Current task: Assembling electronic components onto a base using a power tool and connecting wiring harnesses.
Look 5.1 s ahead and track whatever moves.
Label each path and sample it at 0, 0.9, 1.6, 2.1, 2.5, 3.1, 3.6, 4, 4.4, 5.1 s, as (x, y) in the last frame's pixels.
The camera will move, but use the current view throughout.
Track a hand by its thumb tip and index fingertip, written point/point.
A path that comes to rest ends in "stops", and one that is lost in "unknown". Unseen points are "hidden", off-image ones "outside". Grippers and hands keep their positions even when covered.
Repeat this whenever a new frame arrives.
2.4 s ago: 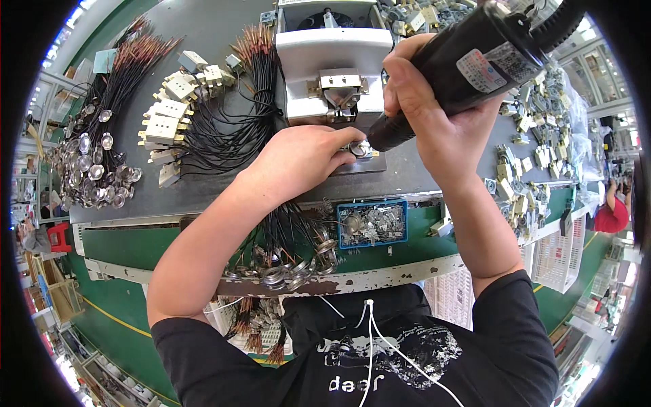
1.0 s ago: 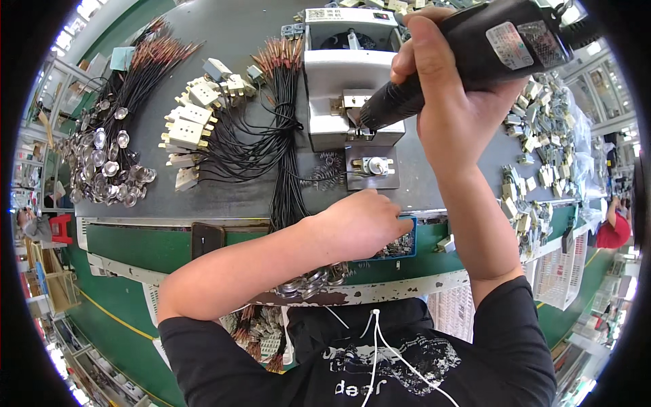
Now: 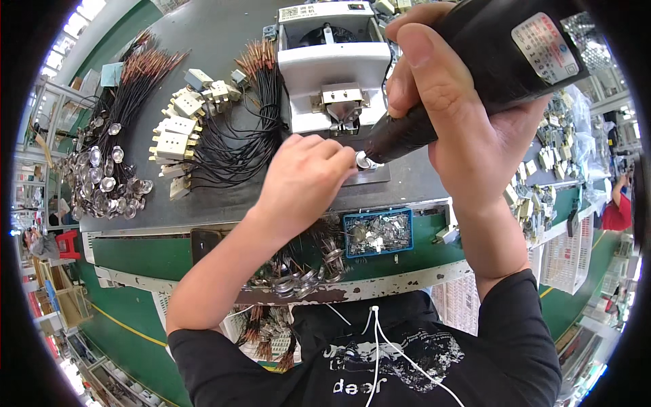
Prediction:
black electric screwdriver: (483, 66) (371, 58) (394, 74) (473, 46) (426, 27) stops
cream and metal thermostat body: (365, 160) (365, 160) (367, 172) (367, 180) (201, 103) (175, 114) stops
cream and metal thermostat body: hidden hidden hidden hidden hidden (429, 137) (364, 163) (356, 163) (354, 162) hidden
small coil springs: hidden hidden hidden hidden hidden (304, 172) (308, 163) (308, 163) (313, 165) (327, 169)
left hand: (353, 173)/(344, 167) (345, 173)/(337, 165) (356, 168)/(346, 154) (354, 191)/(366, 171) (223, 130)/(214, 101) (291, 186)/(287, 176) (304, 175)/(296, 162) (308, 173)/(310, 157) (313, 175)/(310, 159) (313, 177)/(315, 162)
right hand: (396, 70)/(403, 48) (302, 100)/(329, 5) (310, 113)/(309, 97) (438, 5)/outside (456, 45)/(459, 30) (428, 148)/(426, 125) (374, 179)/(374, 163) (368, 175)/(356, 155) (371, 176)/(356, 154) (340, 164)/(333, 165)

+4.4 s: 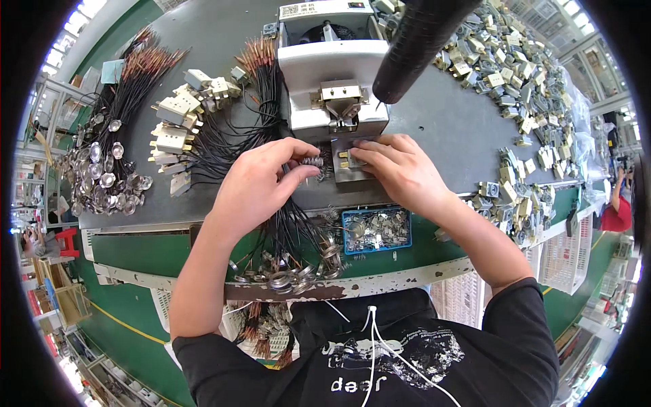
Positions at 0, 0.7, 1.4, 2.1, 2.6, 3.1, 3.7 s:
small coil springs: (312, 162) (326, 165) (312, 157) (322, 158) (321, 164) stops
right hand: (371, 173)/(355, 151) (339, 160)/(333, 161) (339, 160)/(326, 130) (338, 166)/(329, 152) (340, 167)/(335, 160) (344, 153)/(342, 176) (330, 173)/(324, 151)

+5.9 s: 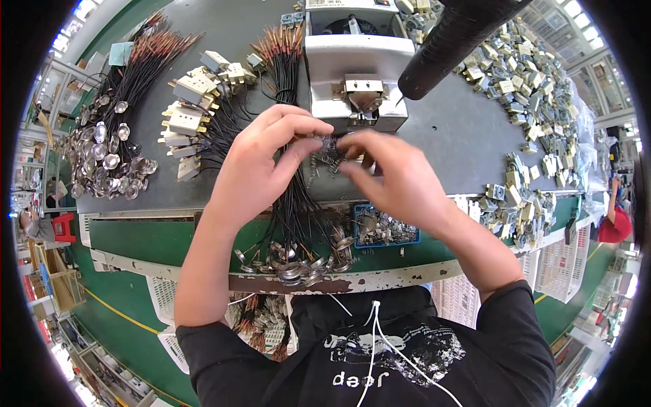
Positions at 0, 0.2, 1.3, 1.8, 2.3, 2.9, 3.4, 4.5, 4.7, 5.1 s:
metal sensor disc with black lead: hidden hidden hidden hidden (346, 238) (356, 243) hidden (424, 195) (426, 196) (411, 176)
small coil springs: (328, 146) (321, 151) (329, 155) (333, 162) hidden hidden hidden hidden hidden hidden
left hand: (315, 145)/(318, 129) (316, 160)/(315, 129) (318, 160)/(327, 127) (322, 167)/(335, 140) (288, 169)/(293, 166) (291, 219)/(299, 211) (290, 224)/(293, 219) (368, 156)/(369, 150) (373, 156)/(374, 146) (356, 180)/(363, 171)
right hand: (346, 166)/(344, 152) (341, 172)/(331, 157) (338, 169)/(340, 151) (338, 182)/(344, 167) (364, 237)/(347, 233) (376, 240)/(368, 220) (361, 205)/(342, 184) (405, 210)/(401, 177) (411, 211)/(411, 177) (410, 176)/(392, 157)

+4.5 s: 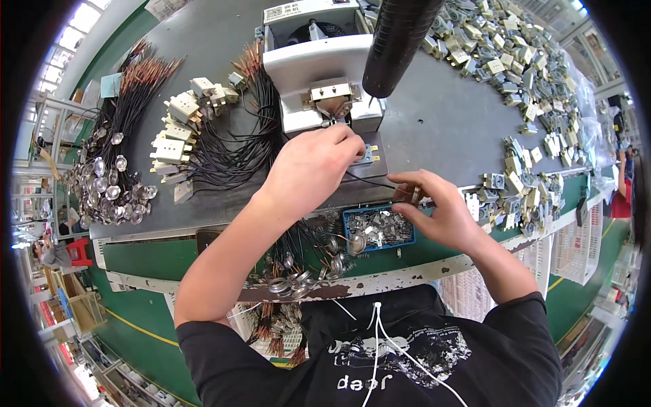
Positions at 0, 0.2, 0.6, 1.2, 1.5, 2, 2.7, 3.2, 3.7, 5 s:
black electric screwdriver: (401, 33) (401, 33) (401, 33) (401, 33) (401, 33) (401, 33) (401, 33) (401, 33) (401, 33) (416, 14)
metal sensor disc with black lead: (415, 193) (417, 194) (394, 176) (387, 166) (390, 154) (367, 178) (353, 190) (350, 214) (353, 215) (356, 156)
left hand: (352, 160)/(353, 154) (358, 160)/(358, 150) (339, 187)/(346, 177) (341, 184)/(342, 174) (352, 184)/(354, 173) (346, 195)/(333, 185) (349, 205)/(363, 175) (344, 225)/(355, 205) (349, 225)/(361, 205) (355, 168)/(358, 144)
right hand: (398, 210)/(389, 178) (404, 211)/(399, 177) (396, 176)/(378, 158) (396, 166)/(381, 146) (404, 153)/(387, 141) (377, 192)/(369, 160) (394, 176)/(386, 145) (377, 159)/(370, 148) (373, 158)/(370, 149) (316, 2)/outside

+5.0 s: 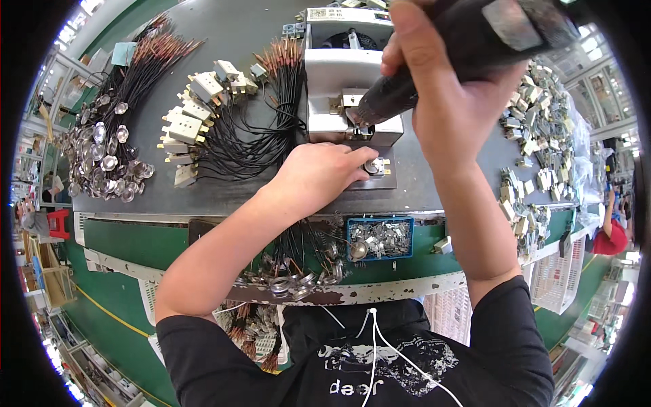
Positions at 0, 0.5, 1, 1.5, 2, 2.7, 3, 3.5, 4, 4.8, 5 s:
black electric screwdriver: (463, 49) (438, 41) (492, 99) (472, 98) (464, 99) (490, 111) (502, 103) (457, 54) (416, 42) (501, 98) (498, 101)
small flat metal clip: hidden hidden hidden hidden hidden hidden hidden hidden (394, 228) (362, 162) (363, 162)
left hand: (363, 178)/(369, 156) (365, 178)/(371, 155) (364, 176)/(367, 154) (362, 177)/(363, 156) (363, 175)/(367, 155) (364, 178)/(373, 150) (369, 242)/(370, 239) (374, 242)/(373, 239) (373, 244)/(375, 239) (356, 178)/(355, 176) (360, 179)/(357, 175)
right hand: (389, 17)/(410, 8) (382, 28)/(421, 5) (435, 74)/(432, 61) (411, 88)/(416, 81) (399, 94)/(408, 85) (440, 106)/(434, 84) (471, 41)/(473, 21) (390, 52)/(420, 33) (357, 34)/outside (436, 127)/(459, 76) (432, 127)/(458, 76)

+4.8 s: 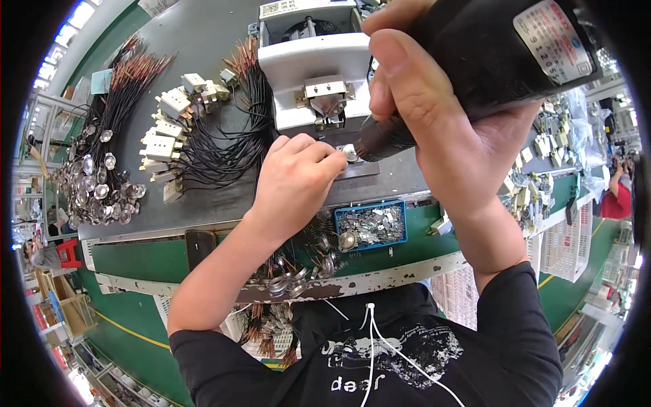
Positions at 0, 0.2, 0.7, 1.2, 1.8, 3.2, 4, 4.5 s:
black electric screwdriver: (478, 63) (476, 67) (441, 68) (341, 51) (359, 64) (402, 13) stops
cream and metal thermostat body: hidden hidden hidden hidden hidden (388, 76) (434, 153) (383, 154)
small coil spring: hidden hidden hidden hidden hidden hidden (307, 157) (260, 140)
left hand: (338, 168)/(336, 166) (341, 169)/(337, 165) (334, 170)/(331, 164) (333, 171)/(334, 162) (341, 163)/(334, 143) (251, 116)/(241, 101) (302, 165)/(299, 154) (262, 148)/(260, 134)
right hand: (399, 106)/(420, 44) (393, 108)/(418, 44) (367, 96)/(401, 25) (286, 82)/outside (292, 115)/(291, 93) (391, 91)/(389, 73) (445, 126)/(423, 129) (393, 167)/(377, 140)

